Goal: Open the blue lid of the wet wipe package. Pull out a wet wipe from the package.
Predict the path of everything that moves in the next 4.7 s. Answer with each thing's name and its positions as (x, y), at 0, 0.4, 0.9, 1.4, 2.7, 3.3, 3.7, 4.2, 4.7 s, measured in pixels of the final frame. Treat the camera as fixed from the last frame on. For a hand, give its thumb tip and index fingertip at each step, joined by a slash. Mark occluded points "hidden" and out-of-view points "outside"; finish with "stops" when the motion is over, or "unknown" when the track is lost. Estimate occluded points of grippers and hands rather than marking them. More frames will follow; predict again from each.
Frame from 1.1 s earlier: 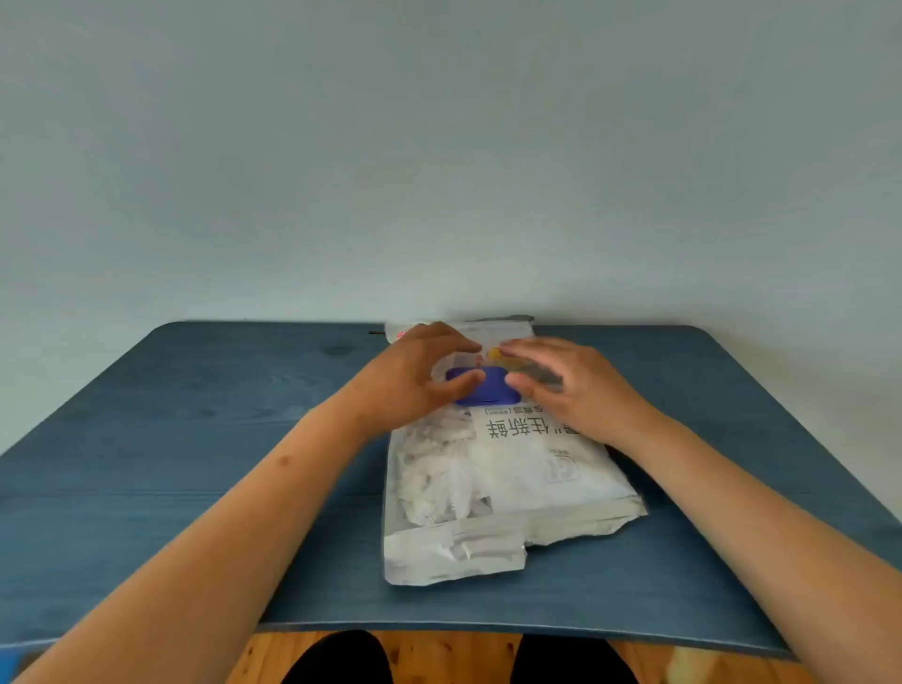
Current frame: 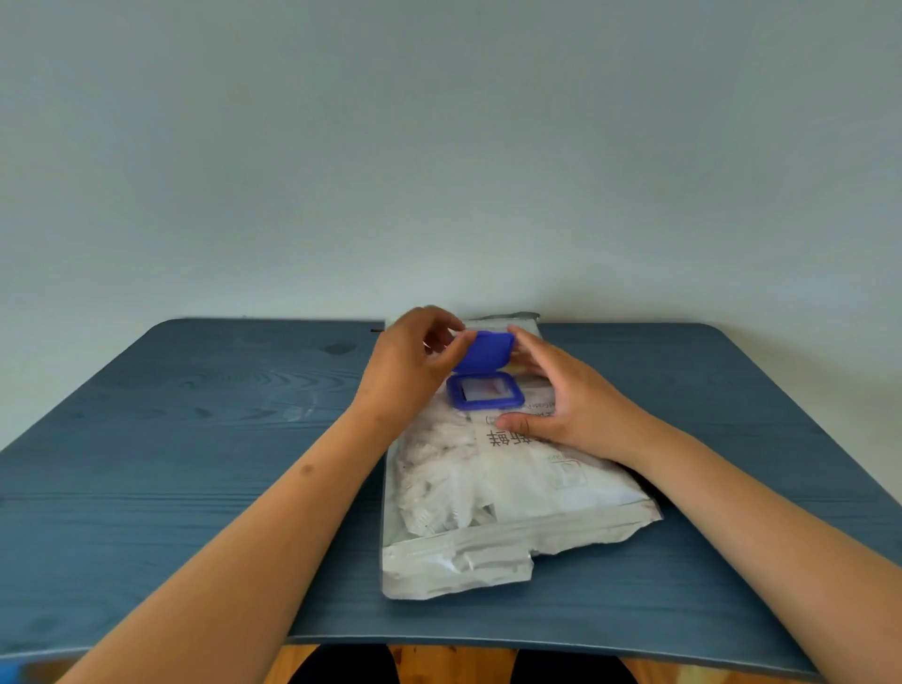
crumpled white wet wipe: hidden hidden hidden hidden hidden (477, 381) (496, 355) (595, 343) (622, 387)
left hand: (468, 334)/(461, 334) (460, 367)/(474, 370) (494, 397)/(484, 393) (495, 390)/(475, 383) (451, 380)/(453, 362) (441, 380)/(453, 364) (445, 371)/(456, 358) (465, 362)/(476, 336) (488, 396)/(495, 406)
right hand: (491, 423)/(503, 323) (497, 415)/(501, 365) (496, 417)/(497, 375) (501, 399)/(494, 361) (479, 382)/(489, 391) (489, 369)/(483, 375) (518, 326)/(513, 330) (614, 305)/(611, 306) (651, 381)/(651, 386)

